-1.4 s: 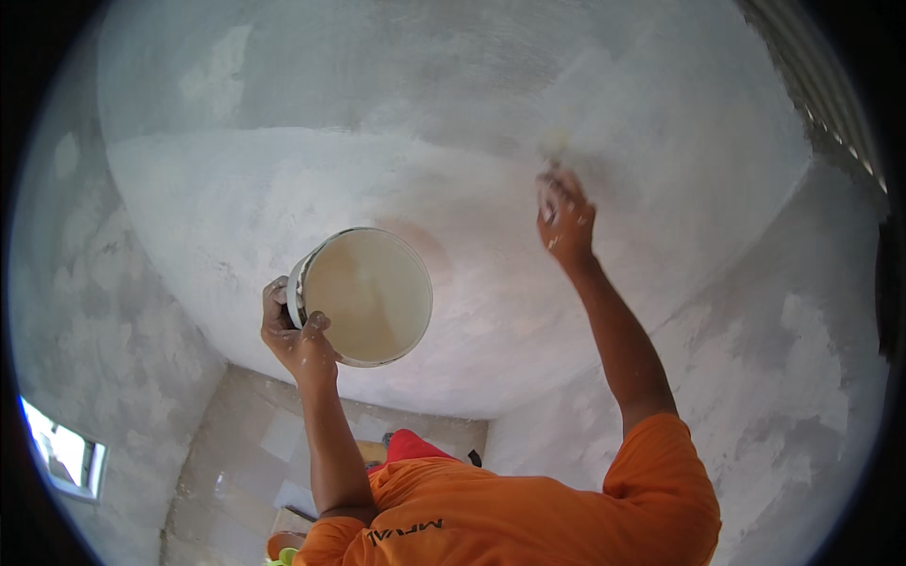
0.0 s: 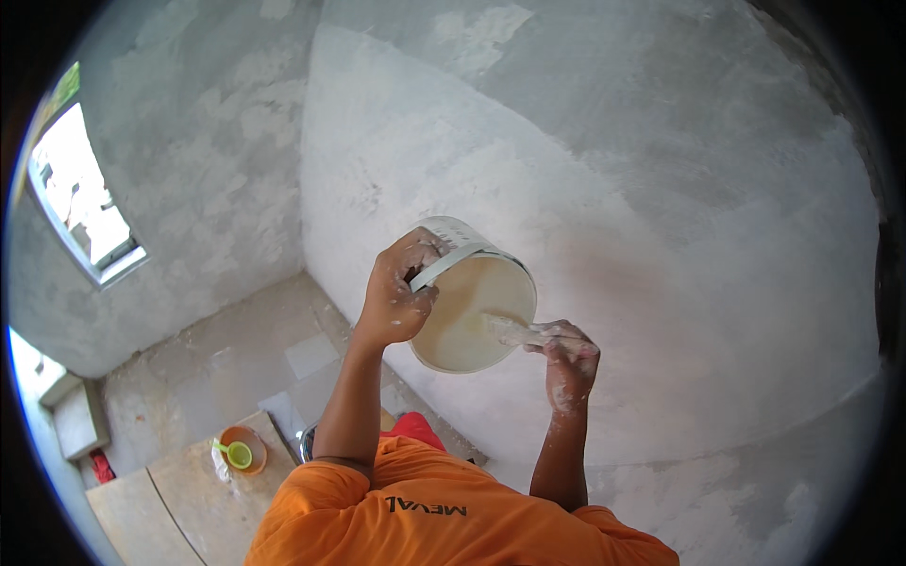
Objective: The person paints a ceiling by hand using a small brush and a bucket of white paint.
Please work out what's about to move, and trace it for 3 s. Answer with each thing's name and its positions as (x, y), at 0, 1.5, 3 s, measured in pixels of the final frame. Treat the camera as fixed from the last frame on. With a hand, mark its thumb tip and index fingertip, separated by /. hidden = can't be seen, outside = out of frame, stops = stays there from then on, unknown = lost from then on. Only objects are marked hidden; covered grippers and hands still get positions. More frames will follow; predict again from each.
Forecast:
white paint bucket: (469, 297) (465, 312) (638, 287)
small paint brush: (524, 334) (453, 314) (718, 310)
left hand: (424, 292)/(428, 276) (429, 284)/(446, 275) (616, 225)/(642, 208)
right hand: (549, 340)/(546, 330) (428, 320)/(426, 297) (745, 362)/(739, 347)

